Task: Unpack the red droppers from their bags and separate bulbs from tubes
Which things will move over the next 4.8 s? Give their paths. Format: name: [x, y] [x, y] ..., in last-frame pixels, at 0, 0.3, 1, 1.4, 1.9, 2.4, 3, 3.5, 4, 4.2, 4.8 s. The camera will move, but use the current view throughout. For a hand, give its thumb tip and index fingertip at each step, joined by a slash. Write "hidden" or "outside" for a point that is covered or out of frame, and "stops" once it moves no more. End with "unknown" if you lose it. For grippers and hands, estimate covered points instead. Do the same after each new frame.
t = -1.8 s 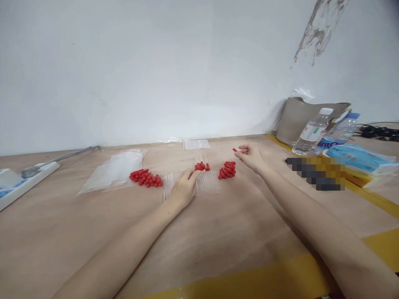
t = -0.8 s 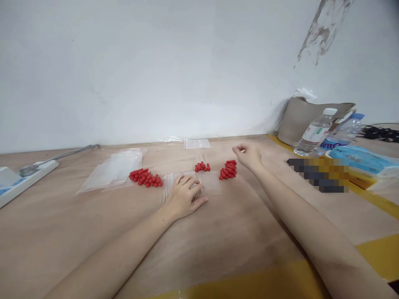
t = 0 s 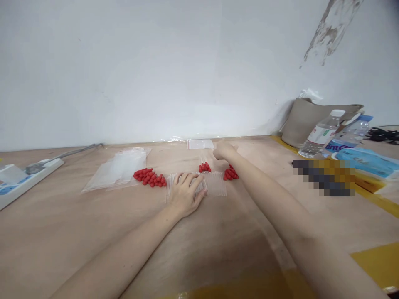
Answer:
red rubber bulb: [216, 156] [224, 176] [216, 190] [217, 190] [219, 189] [217, 195] [220, 190] [246, 158] [237, 160] [233, 162] [235, 164]
clear dropper tube: hidden [211, 173] [209, 189] [210, 190] [208, 188] [210, 194] [211, 189] [200, 171] [203, 177] [205, 179] hidden
left hand: [205, 189]/[205, 177] [205, 186]/[207, 173] [204, 189]/[207, 190] [206, 188]/[205, 191] [207, 186]/[205, 188] [207, 192]/[208, 192] [208, 188]/[204, 196] [195, 179]/[203, 169] [200, 185]/[207, 185] [204, 187]/[208, 189] [210, 198]/[210, 183]
right hand: [215, 155]/[216, 155] [221, 177]/[220, 172] [216, 191]/[215, 190] [221, 188]/[216, 190] [215, 191]/[214, 188] [213, 198]/[215, 201] [224, 186]/[219, 189] [248, 161]/[244, 157] [239, 159]/[239, 159] [236, 160]/[235, 161] [240, 155]/[239, 156]

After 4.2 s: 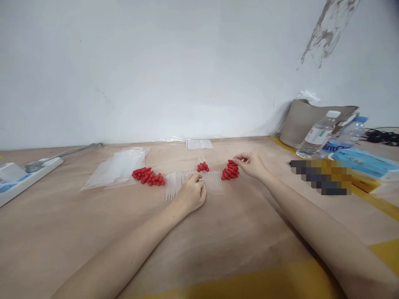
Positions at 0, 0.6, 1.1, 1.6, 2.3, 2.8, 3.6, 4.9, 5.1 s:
red rubber bulb: hidden hidden [207, 166] [210, 159] [219, 184] [215, 189] [241, 163] [231, 153] [233, 160]
clear dropper tube: hidden hidden hidden [203, 153] [210, 184] [209, 188] [201, 172] [201, 180] hidden
left hand: [202, 186]/[206, 188] [207, 197]/[208, 182] [206, 195]/[207, 185] [205, 191]/[206, 174] [206, 184]/[209, 184] [208, 189]/[209, 189] [193, 179]/[201, 172] [209, 193]/[211, 188] [209, 192]/[211, 188]
right hand: [234, 159]/[233, 160] [238, 155]/[237, 156] [204, 162]/[209, 164] [213, 159]/[215, 163] [217, 189]/[217, 181] [218, 189]/[216, 188] [243, 166]/[239, 158] [231, 152]/[234, 153] [233, 158]/[235, 159]

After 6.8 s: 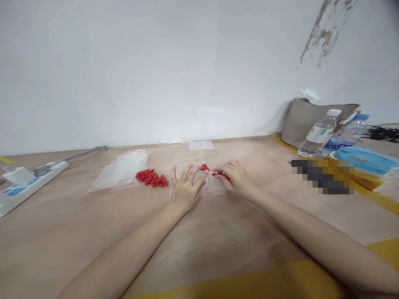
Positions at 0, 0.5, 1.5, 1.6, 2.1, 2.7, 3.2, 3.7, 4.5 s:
red rubber bulb: [216, 174] [216, 188] [213, 192] [213, 192] [214, 186] [223, 179] [238, 154] [233, 159] [232, 166]
clear dropper tube: [206, 172] [208, 188] [207, 192] [207, 192] [207, 185] [200, 180] [208, 176] [210, 183] hidden
left hand: [204, 181]/[208, 172] [205, 184]/[207, 186] [206, 188]/[207, 189] [206, 189]/[206, 190] [205, 184]/[202, 189] [200, 180]/[197, 190] [206, 181]/[212, 179] [220, 196]/[217, 189] [221, 199]/[216, 184]
right hand: [216, 175]/[213, 173] [215, 189]/[214, 189] [212, 193]/[221, 203] [211, 194]/[222, 203] [217, 185]/[214, 187] [224, 179]/[223, 183] [239, 155]/[240, 154] [233, 160]/[238, 158] [231, 162]/[235, 161]

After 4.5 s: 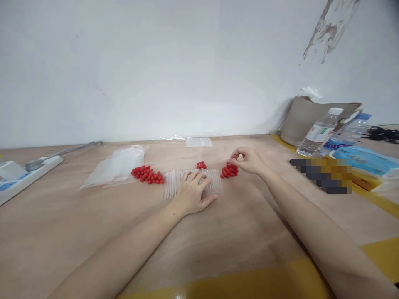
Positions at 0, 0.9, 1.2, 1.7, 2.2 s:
dropper with red bulb: hidden [203, 155] [209, 152] [204, 189] [202, 193]
left hand: [217, 197]/[213, 182] [213, 201]/[213, 185] [212, 190]/[210, 179] [194, 191]/[199, 190] [195, 192]/[198, 193]
right hand: [229, 160]/[233, 159] [206, 160]/[208, 158] [214, 155]/[214, 153] [209, 191]/[206, 190] [207, 194]/[207, 193]

